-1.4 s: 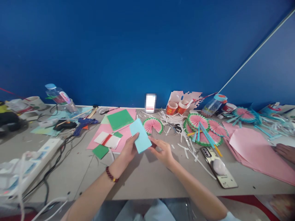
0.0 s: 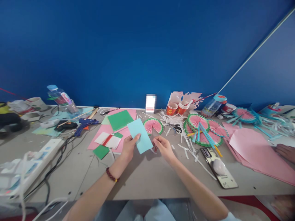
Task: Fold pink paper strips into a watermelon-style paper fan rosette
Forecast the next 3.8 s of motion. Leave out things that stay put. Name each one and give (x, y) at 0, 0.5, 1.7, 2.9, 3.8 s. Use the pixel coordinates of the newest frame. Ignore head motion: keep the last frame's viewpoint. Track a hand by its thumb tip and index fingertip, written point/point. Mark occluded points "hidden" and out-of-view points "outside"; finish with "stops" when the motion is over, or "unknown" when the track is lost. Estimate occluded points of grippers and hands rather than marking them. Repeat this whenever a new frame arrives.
light blue paper sheet: (140, 136) (141, 136) (149, 130) (152, 140) (153, 154)
left hand: (141, 135)/(141, 136) (141, 135)/(141, 137) (147, 139)/(148, 143) (144, 141)/(146, 142) (147, 140)/(147, 145)
right hand: (154, 139)/(153, 144) (151, 142)/(151, 145) (157, 137)/(158, 141) (161, 135)/(161, 141) (156, 139)/(157, 142)

